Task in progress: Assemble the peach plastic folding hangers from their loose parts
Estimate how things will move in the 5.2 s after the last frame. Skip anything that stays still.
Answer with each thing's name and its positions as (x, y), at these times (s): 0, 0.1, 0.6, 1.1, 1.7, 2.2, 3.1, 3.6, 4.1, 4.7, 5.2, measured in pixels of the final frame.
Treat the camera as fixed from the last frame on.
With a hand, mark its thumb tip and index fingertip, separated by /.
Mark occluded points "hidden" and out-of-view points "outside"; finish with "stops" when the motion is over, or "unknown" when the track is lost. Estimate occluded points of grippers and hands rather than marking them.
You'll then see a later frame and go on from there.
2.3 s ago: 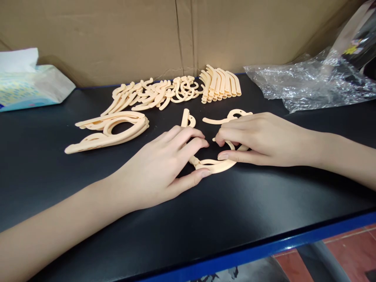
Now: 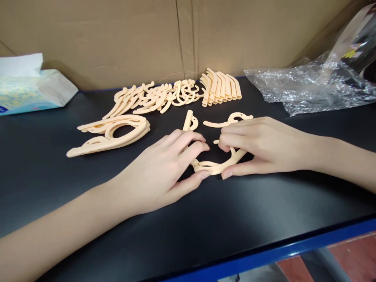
left hand: (207, 172)/(209, 153) (207, 171)/(209, 154) (208, 171)/(210, 153) (208, 171)/(210, 153) (209, 172)/(211, 152) (209, 172)/(210, 152) (209, 178)/(198, 172) (207, 177)/(213, 173) (208, 179)/(213, 173) (208, 180)/(212, 172) (209, 180)/(203, 175)

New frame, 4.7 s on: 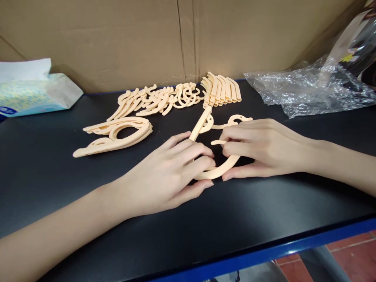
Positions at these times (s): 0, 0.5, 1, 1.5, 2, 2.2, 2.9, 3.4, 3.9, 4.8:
left hand: (209, 180)/(213, 172) (209, 180)/(204, 176) (211, 183)/(201, 177) (210, 181)/(199, 178) (211, 182)/(200, 177) (210, 182)/(199, 177) (211, 181)/(199, 176) (209, 181)/(197, 178) stops

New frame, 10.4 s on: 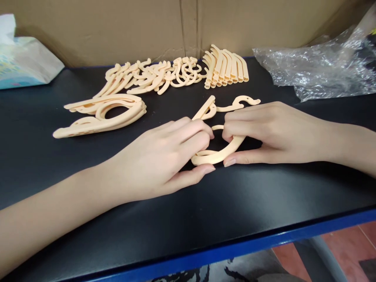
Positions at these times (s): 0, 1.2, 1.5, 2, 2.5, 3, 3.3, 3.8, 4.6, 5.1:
partly assembled peach folding hanger: (213, 157) (212, 157) (212, 158) (213, 158) (212, 158) (213, 157) (219, 159) (230, 161) (219, 159) (216, 154)
left hand: (210, 166)/(196, 163) (209, 165)/(199, 161) (211, 167)/(198, 162) (210, 165)/(196, 163) (209, 164)/(199, 162) (209, 164)/(200, 160) (210, 168)/(205, 159) (203, 159)/(206, 157) (208, 170)/(203, 165) (201, 147)/(205, 136)
right hand: (229, 167)/(237, 149) (228, 166)/(236, 149) (228, 167)/(235, 149) (228, 166)/(234, 148) (227, 165)/(235, 146) (226, 160)/(235, 146) (229, 170)/(254, 141) (237, 174)/(256, 141) (227, 166)/(220, 138) (226, 146)/(222, 134)

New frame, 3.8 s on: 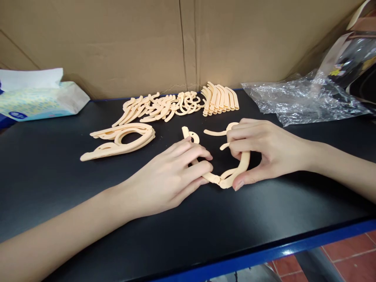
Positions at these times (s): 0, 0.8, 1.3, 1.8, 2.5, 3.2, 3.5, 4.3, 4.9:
partly assembled peach folding hanger: (226, 179) (217, 178) (214, 173) (222, 176) (237, 176) (225, 178) (204, 181) (197, 183) (196, 175)
peach hanger extension with hooked end: (226, 131) (226, 131) (226, 131) (226, 131) (226, 131) (225, 133) (229, 135) (243, 151) (231, 159)
left hand: (204, 178)/(206, 176) (208, 188)/(204, 183) (202, 168)/(205, 158) (200, 178)/(208, 180) (198, 164)/(209, 160) (208, 176)/(211, 159) (201, 164)/(198, 164) (210, 191)/(214, 179) (200, 176)/(201, 179)
right hand: (232, 191)/(247, 162) (223, 184)/(217, 159) (222, 167)/(219, 155) (226, 152)/(220, 158) (228, 145)/(225, 155) (226, 134)/(218, 129) (225, 138)/(221, 133) (241, 143)/(231, 144) (236, 157)/(229, 159)

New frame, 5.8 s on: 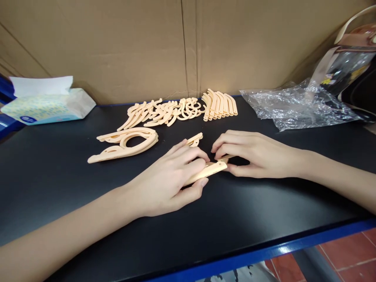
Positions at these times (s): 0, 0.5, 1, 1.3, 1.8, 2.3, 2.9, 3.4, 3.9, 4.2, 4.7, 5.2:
peach hanger extension with hooked end: (226, 158) (223, 157) (228, 156) (232, 162) (234, 146) (233, 151) (230, 153) (230, 154) (226, 159) stops
right hand: (223, 168)/(221, 166) (227, 160)/(226, 164) (224, 167)/(236, 166) (224, 169)/(237, 168) (227, 154)/(231, 159) (224, 157)/(228, 162) (223, 157)/(230, 163) (222, 159)/(226, 164) (223, 163)/(224, 165) (226, 164)/(225, 166) stops

